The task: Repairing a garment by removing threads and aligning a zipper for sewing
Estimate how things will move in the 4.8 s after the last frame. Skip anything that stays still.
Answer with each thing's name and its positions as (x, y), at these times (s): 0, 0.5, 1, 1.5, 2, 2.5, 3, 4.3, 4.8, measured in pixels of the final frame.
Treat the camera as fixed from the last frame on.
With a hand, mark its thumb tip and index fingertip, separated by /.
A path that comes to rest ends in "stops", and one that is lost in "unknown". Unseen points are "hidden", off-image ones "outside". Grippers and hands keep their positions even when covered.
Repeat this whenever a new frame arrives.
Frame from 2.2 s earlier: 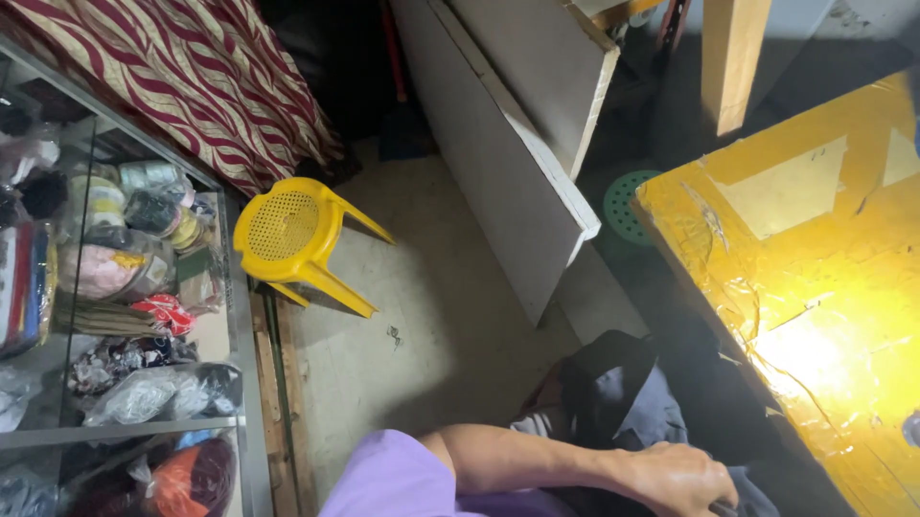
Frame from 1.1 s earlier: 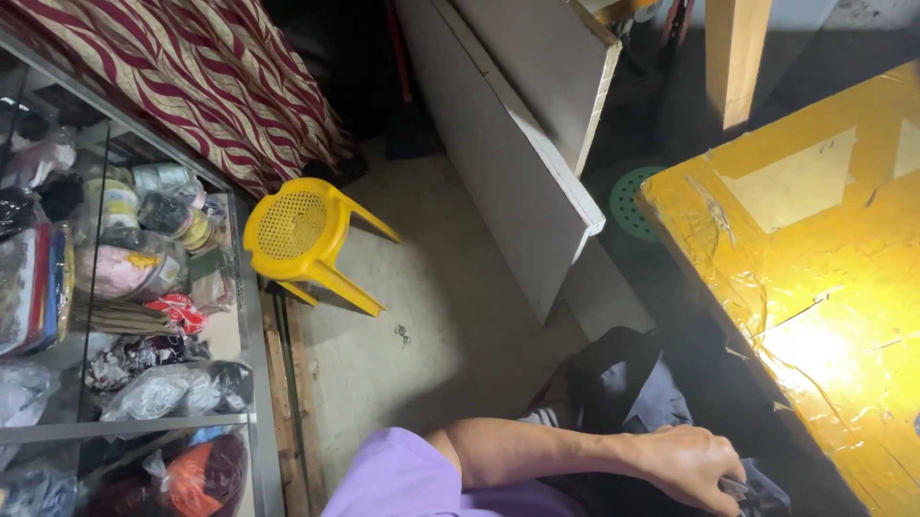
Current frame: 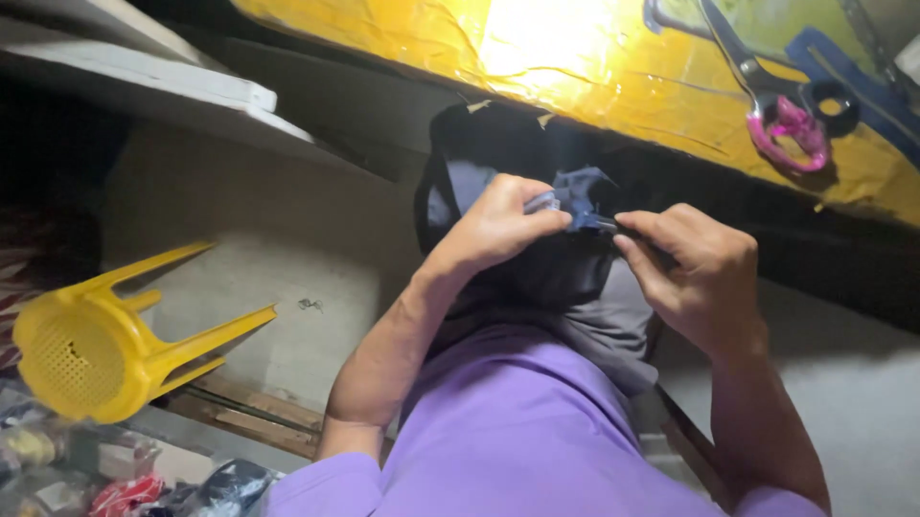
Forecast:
dark navy garment: (543, 244) (560, 260) (556, 267) stops
small thread snips: (615, 227) (616, 245) (598, 250) (608, 253) (594, 253) (603, 252) hidden (596, 250) (593, 248)
left hand: (569, 219)/(538, 230) (584, 239)/(578, 244) (572, 247)/(568, 253) (571, 246)/(566, 251) (567, 247)/(563, 252) (570, 245)/(561, 252) (568, 243)/(564, 248) (567, 241)/(559, 248) (560, 243)/(554, 249)
right hand: (619, 237)/(618, 222) (627, 249)/(621, 242) (611, 257)/(603, 253) (615, 259)/(608, 248) (606, 258)/(598, 262) (611, 258)/(605, 250) (607, 258)/(598, 260) (603, 254)/(597, 247) (598, 254)/(589, 254)

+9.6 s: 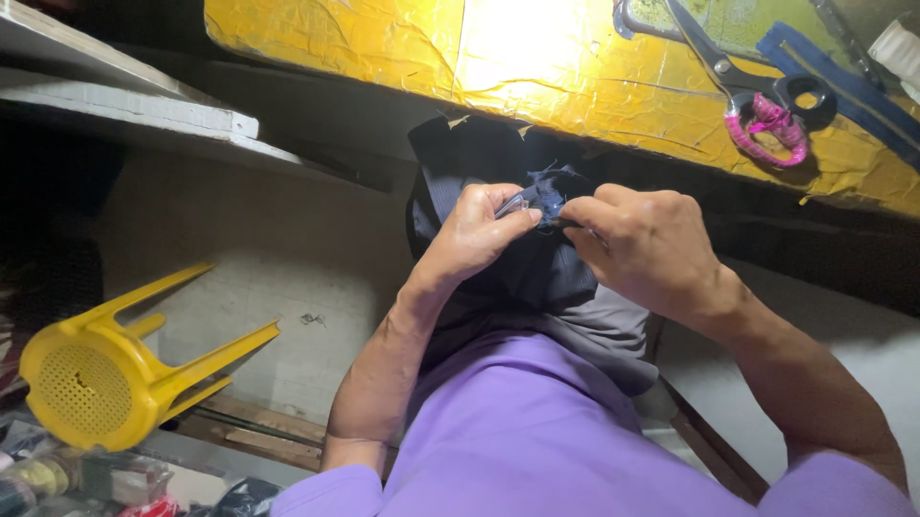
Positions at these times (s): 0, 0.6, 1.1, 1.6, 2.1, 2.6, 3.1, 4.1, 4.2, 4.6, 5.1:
small thread snips: (566, 223) (566, 223) (565, 223) (564, 221) (563, 219) (594, 205) (600, 206) (611, 203) stops
left hand: (535, 217)/(528, 225) (536, 219)/(529, 226) (534, 216)/(527, 225) (537, 219)/(532, 225) (538, 222)/(536, 225) (540, 222)/(536, 222) (527, 217)/(530, 208) (547, 215)/(549, 194) (546, 217)/(548, 197) (538, 206)/(539, 203) (542, 210)/(541, 200)
right hand: (577, 227)/(575, 222) (576, 224)/(569, 231) (580, 225)/(572, 224) (577, 229)/(570, 234) (574, 220)/(569, 219) (569, 218)/(577, 194) (574, 206)/(580, 215) (580, 207)/(573, 206) (581, 207)/(575, 205) (578, 211)/(574, 210) (576, 203)/(572, 202)

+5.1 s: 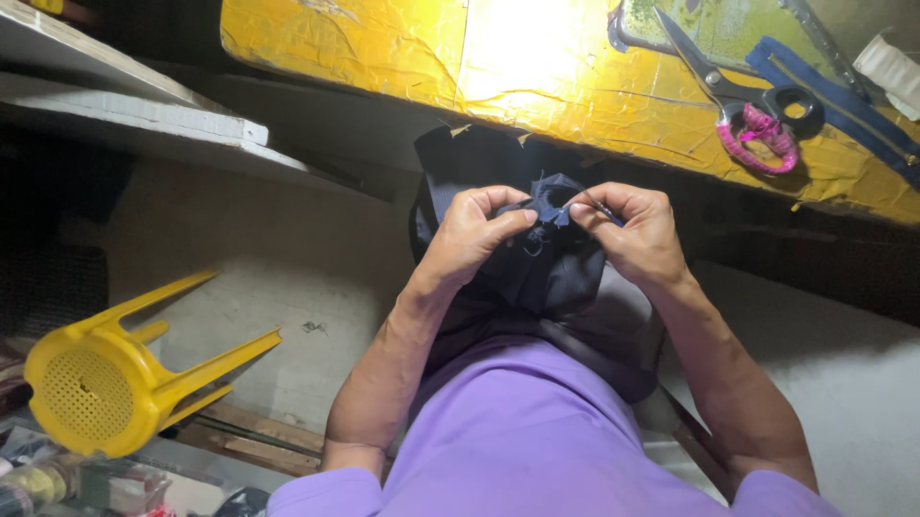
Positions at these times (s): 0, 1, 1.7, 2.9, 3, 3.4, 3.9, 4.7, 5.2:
dark navy garment: (529, 240) (526, 235) (533, 226) (541, 234) (542, 235) (546, 235) (546, 237) (532, 203) (543, 222)
small thread snips: (604, 210) (586, 200) (595, 231) (587, 230) (582, 230) (573, 224) (573, 224) (591, 219) (574, 237)
left hand: (538, 217)/(537, 207) (528, 225)/(529, 218) (540, 197)/(540, 203) (551, 208)/(550, 210) (552, 208)/(551, 209) (550, 209)/(549, 208) (551, 210)/(548, 208) (539, 213)/(539, 208) (552, 213)/(534, 213)
right hand: (572, 210)/(568, 209) (550, 198)/(548, 196) (567, 231)/(583, 237) (585, 235)/(584, 247) (575, 240)/(577, 254) (571, 230)/(571, 249) (571, 231)/(571, 252) (559, 214)/(560, 206) (552, 228)/(551, 229)

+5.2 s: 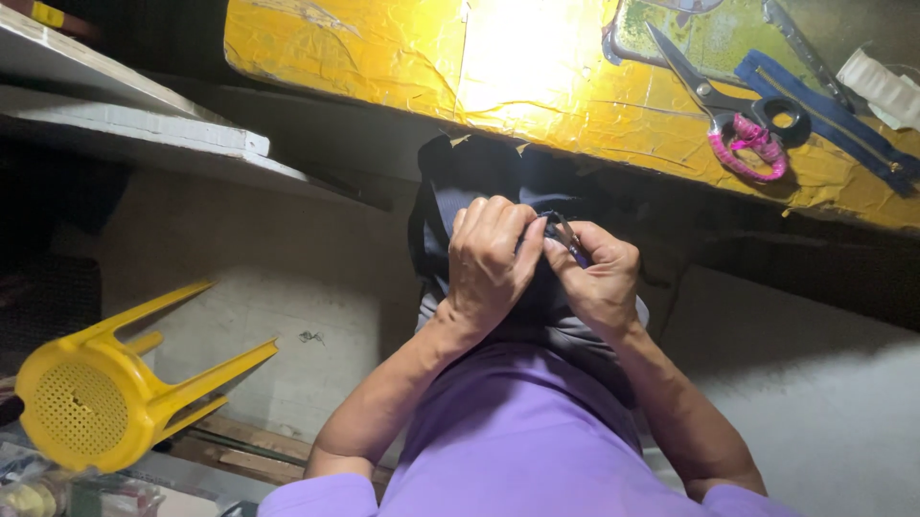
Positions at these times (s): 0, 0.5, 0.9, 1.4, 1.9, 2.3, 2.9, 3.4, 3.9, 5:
dark navy garment: (540, 230) (538, 249) (538, 251) (538, 256) (537, 259) (539, 265) (542, 265) (543, 263) (541, 251) (538, 229)
small thread snips: (571, 244) (600, 233) (595, 244) (580, 242) (574, 245) (574, 254) (581, 252) (577, 258) (599, 229) (597, 209)
left hand: (549, 221)/(532, 221) (543, 214)/(546, 229) (553, 215)/(555, 231) (552, 219)/(554, 235) (551, 222)/(548, 235) (555, 233)/(551, 246) (558, 232)/(556, 247) (558, 230)/(556, 242) (552, 232)/(544, 228) (553, 233)/(556, 234)
right hand: (549, 235)/(548, 236) (570, 235)/(573, 223) (589, 248)/(599, 248) (578, 244)/(592, 260) (576, 247)/(598, 268) (580, 254)/(606, 276) (582, 256)/(598, 275) (581, 260)/(602, 280) (567, 240)/(567, 231) (574, 213)/(575, 228)

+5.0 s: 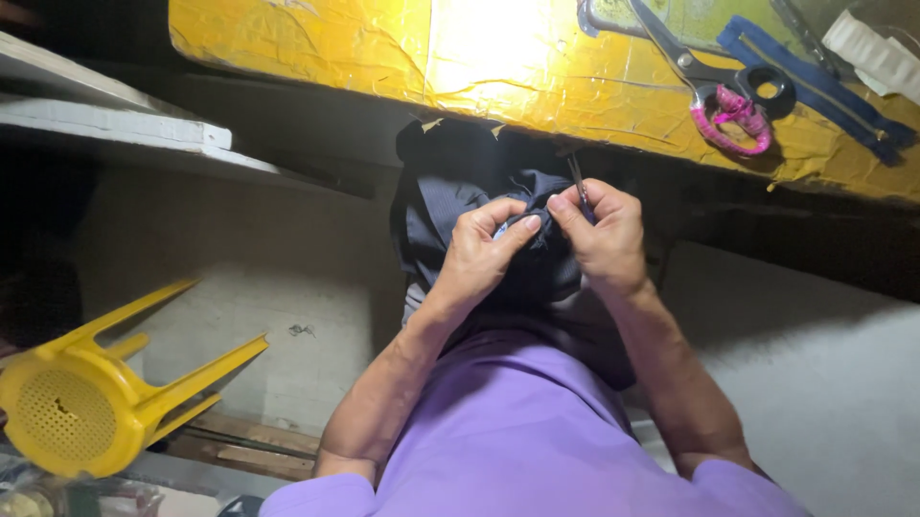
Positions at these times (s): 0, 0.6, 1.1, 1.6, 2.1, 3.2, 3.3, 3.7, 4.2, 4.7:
dark navy garment: (520, 213) (523, 241) (533, 243) (535, 244) (533, 247) (534, 247) (534, 247) (536, 250) (531, 241) (533, 240)
small thread snips: (581, 190) (577, 232) (603, 192) (583, 209) (582, 211) (580, 205) (601, 178) (583, 202) (584, 169) (596, 206)
left hand: (536, 217)/(539, 218) (549, 209)/(544, 202) (562, 210)/(559, 210) (565, 210)/(563, 212) (558, 206)/(560, 215) (560, 216)/(559, 214) (561, 216)/(560, 214) (562, 228)/(553, 220) (555, 211)/(552, 212) (558, 203)/(552, 209)
right hand: (557, 195)/(558, 210) (571, 242)/(575, 244) (586, 193)/(588, 191) (600, 217)/(608, 206) (591, 220)/(627, 215) (596, 211)/(613, 212) (594, 206)/(611, 200) (570, 211)/(574, 223) (589, 188)/(588, 186) (570, 214)/(586, 198)

